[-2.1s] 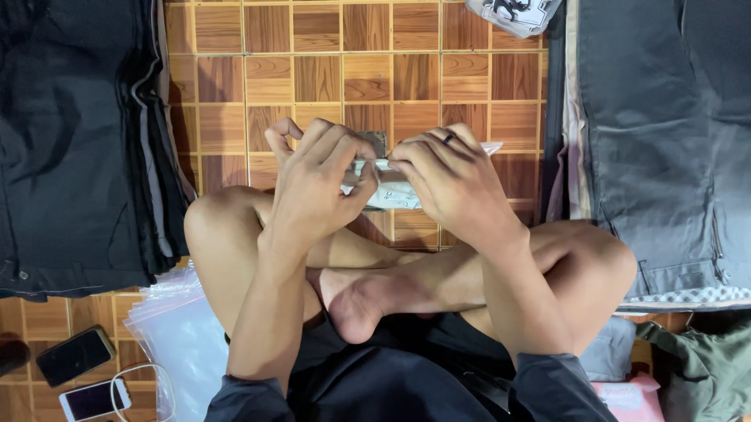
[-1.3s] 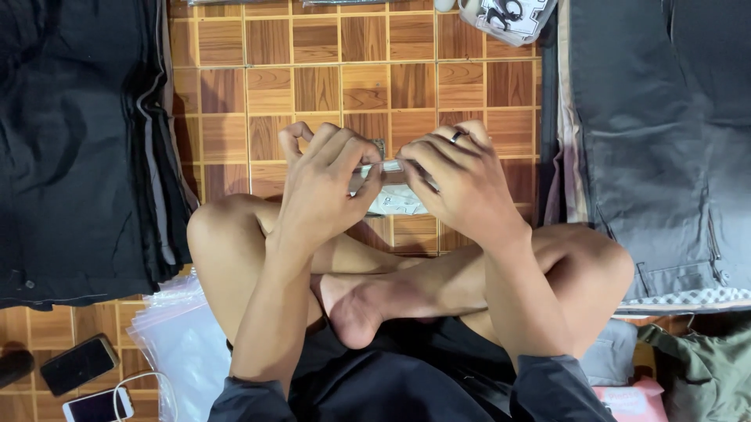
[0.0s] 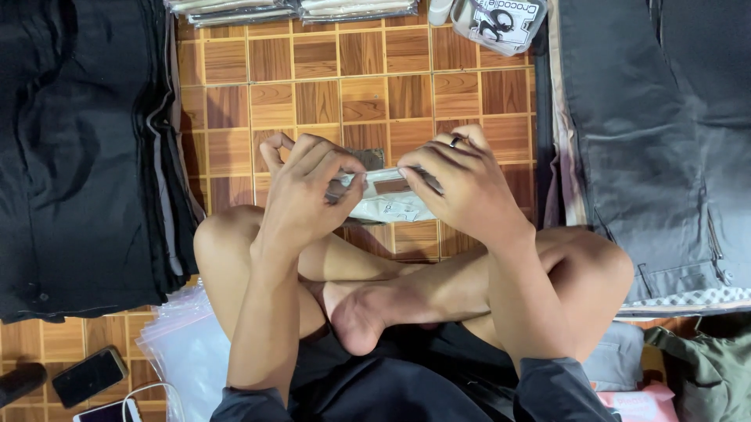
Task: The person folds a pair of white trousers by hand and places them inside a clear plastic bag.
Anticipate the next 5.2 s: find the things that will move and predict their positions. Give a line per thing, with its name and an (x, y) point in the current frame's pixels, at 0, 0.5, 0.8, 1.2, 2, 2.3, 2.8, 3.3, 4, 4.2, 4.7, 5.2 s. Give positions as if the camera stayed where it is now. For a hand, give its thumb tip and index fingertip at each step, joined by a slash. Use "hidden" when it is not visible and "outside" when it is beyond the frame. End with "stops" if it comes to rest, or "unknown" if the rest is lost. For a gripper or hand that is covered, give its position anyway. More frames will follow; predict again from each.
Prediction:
left hand: (361, 170)/(359, 171) (363, 169)/(365, 168) (371, 173)/(368, 168) (372, 171)/(371, 167) (373, 167)/(370, 168) (383, 172)/(379, 167) (384, 164)/(380, 169) (376, 167)/(373, 172) (363, 171)/(359, 174) (363, 173)/(360, 173) (370, 171)/(365, 170) (370, 171)/(367, 171)

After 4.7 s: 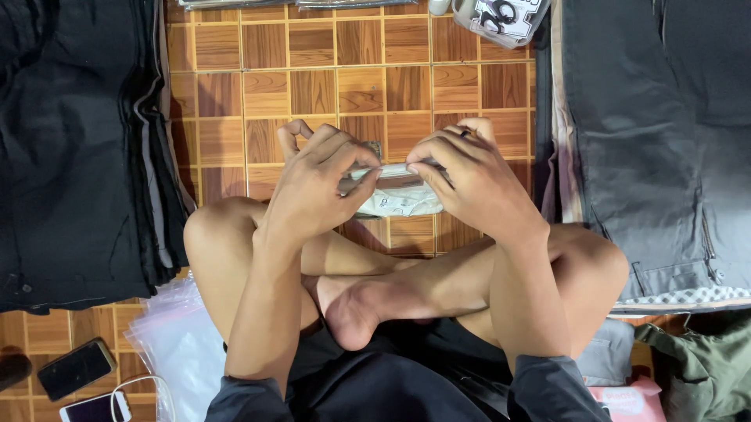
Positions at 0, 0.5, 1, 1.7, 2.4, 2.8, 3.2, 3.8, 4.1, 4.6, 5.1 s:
left hand: (374, 165)/(369, 164) (374, 165)/(371, 165) (381, 169)/(377, 169) (374, 166)/(372, 162) (381, 165)/(376, 167) (381, 164)/(380, 164) (384, 169)/(388, 169) (381, 164)/(380, 166) (382, 171)/(380, 166) (388, 172)/(385, 165) (388, 168)/(386, 162)

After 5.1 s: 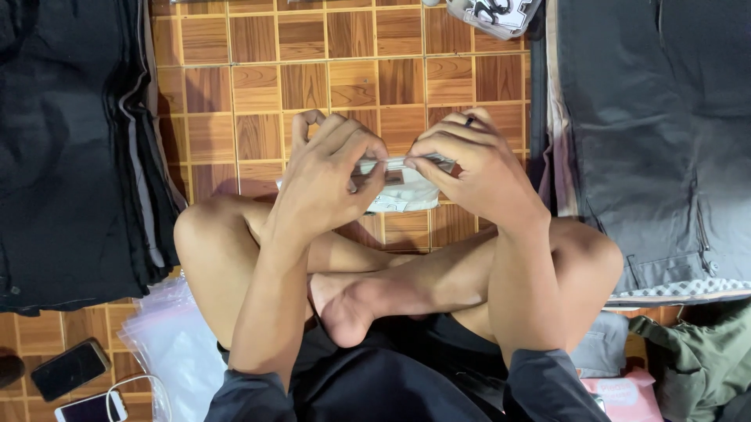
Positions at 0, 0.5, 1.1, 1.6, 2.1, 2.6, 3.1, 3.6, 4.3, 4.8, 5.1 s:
clear plastic bag with folded white trousers: (387, 190) (383, 187) (382, 188) (391, 192) (417, 122) (392, 142) (387, 157) (378, 97) (381, 127) (387, 126) (388, 130)
left hand: (382, 163)/(379, 156) (378, 162)/(372, 156) (379, 156)/(377, 159) (400, 157)/(394, 159) (270, 127)/(273, 129) (331, 134)/(331, 137) (312, 120)/(306, 117) (278, 85)/(274, 78) (346, 99)/(339, 81) (381, 117)/(373, 84) (384, 119)/(374, 89)
right hand: (413, 157)/(411, 160) (426, 153)/(420, 161) (429, 153)/(419, 165) (411, 170)/(409, 146) (475, 102)/(471, 99) (431, 164)/(433, 156) (472, 115)/(487, 123) (510, 73)/(505, 83) (418, 100)/(427, 68) (397, 124)/(410, 88) (399, 126)/(411, 91)

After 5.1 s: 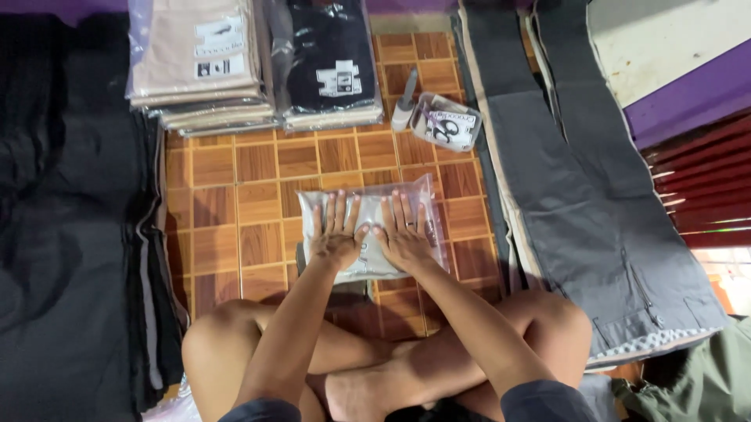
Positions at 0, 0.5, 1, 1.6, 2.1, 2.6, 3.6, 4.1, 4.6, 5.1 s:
clear plastic bag with folded white trousers: (370, 232) (370, 231) (370, 230) (373, 222) (369, 196) (373, 234) (367, 225) stops
left hand: (367, 224)/(355, 198) (367, 225)/(357, 198) (274, 202)/(280, 193) (293, 184)/(300, 190) (267, 197)/(280, 188) (284, 200)/(288, 198) (353, 214)/(337, 186) stops
right hand: (378, 228)/(386, 198) (377, 225)/(385, 199) (459, 196)/(438, 194) (447, 174)/(447, 175) (460, 176)/(462, 180) (448, 186)/(452, 181) (380, 214)/(385, 184) stops

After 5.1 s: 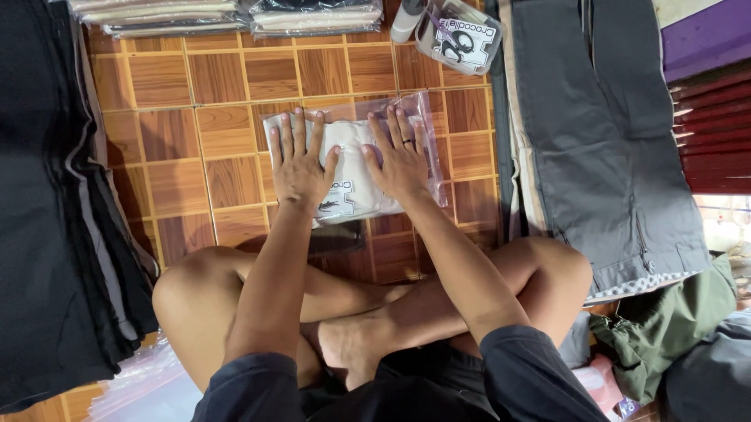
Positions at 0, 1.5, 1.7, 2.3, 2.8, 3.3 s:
left hand: (337, 146)/(317, 115) (352, 162)/(322, 122) stops
right hand: (366, 149)/(372, 115) (377, 152)/(385, 118) (376, 153)/(385, 119) (376, 154)/(385, 122) stops

